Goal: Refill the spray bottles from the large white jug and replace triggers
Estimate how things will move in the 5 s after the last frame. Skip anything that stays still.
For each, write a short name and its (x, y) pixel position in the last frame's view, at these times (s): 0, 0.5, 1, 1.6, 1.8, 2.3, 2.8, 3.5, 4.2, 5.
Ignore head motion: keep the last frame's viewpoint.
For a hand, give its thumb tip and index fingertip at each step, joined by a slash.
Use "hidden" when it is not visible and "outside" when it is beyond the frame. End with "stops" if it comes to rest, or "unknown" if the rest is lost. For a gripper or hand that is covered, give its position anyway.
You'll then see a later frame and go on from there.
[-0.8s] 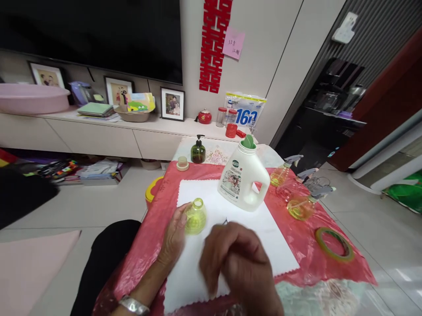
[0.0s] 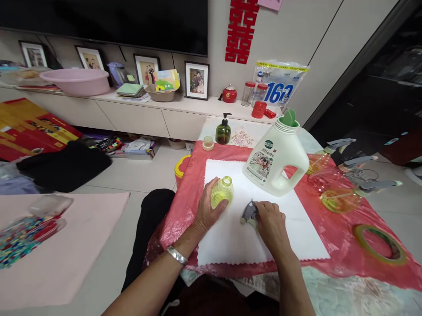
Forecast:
gray spray trigger head: (249, 212) (341, 203) (267, 170) (236, 178) (234, 178) (232, 180) (230, 182) (227, 179) (225, 176) (228, 174)
left hand: (224, 198)/(216, 178) (229, 201)/(217, 179) (229, 202)/(217, 180) (230, 202)/(218, 180) (230, 202)/(219, 181) (230, 202)/(219, 180) (226, 190)/(225, 176) (224, 189)/(224, 176) stops
right hand: (262, 214)/(252, 204) (303, 190)/(300, 173) (248, 171)/(251, 159) (225, 183)/(226, 171) (223, 183)/(223, 175) (223, 182)/(222, 175) (224, 184)/(221, 175) (223, 184)/(225, 178) (223, 184)/(224, 174) (220, 184)/(225, 178)

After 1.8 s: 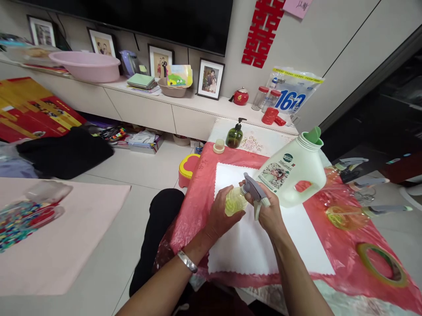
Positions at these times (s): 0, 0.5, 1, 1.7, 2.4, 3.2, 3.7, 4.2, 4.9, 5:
gray spray trigger head: (255, 190) (252, 191) (249, 193) (246, 189) (244, 186) (247, 184) (247, 185) (249, 188) (245, 189) (245, 189)
left hand: (244, 211)/(233, 188) (245, 212)/(233, 188) (247, 202)/(244, 186) (244, 200)/(243, 186) (243, 198)/(242, 187) (241, 199)/(240, 186) (241, 199)/(240, 189) (240, 200)/(239, 185) (239, 202)/(239, 183) (239, 201)/(236, 181)

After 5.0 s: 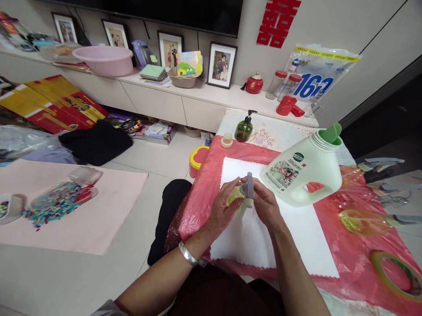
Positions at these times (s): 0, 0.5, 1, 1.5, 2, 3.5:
yellow translucent spray bottle: (235, 196) (235, 196) (234, 196) (233, 195) (234, 197) outside
gray spray trigger head: (249, 188) (246, 183) (247, 180) (247, 180) (249, 182) outside
left hand: (241, 199)/(240, 179) (243, 196)/(238, 182) (243, 197)/(236, 177) (243, 197)/(235, 178) (240, 198)/(233, 179) (232, 213)/(229, 199)
right hand: (249, 192)/(243, 184) (244, 193)/(243, 181) (240, 193)/(242, 183) (240, 191)/(244, 186) (240, 193)/(241, 185) outside

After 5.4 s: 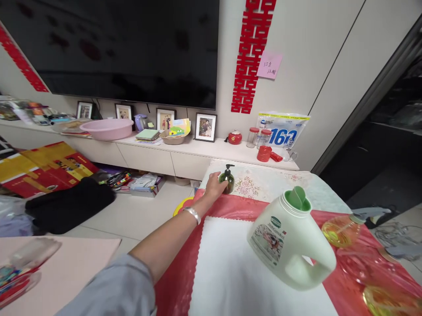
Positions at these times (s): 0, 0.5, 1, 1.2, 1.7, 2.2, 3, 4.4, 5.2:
dark green round bottle: (227, 183) (227, 184) (223, 301) outside outside outside outside stops
black pump head with tube: (229, 169) (227, 170) (223, 285) (228, 310) (230, 307) (227, 305) outside (215, 225) (213, 231)
left hand: (227, 182)/(222, 173) (228, 178)/(228, 174) (229, 306)/(228, 284) outside/(231, 307) outside/(238, 297) outside/(243, 298) outside/(238, 306) (215, 240)/(213, 232) outside/(239, 296)

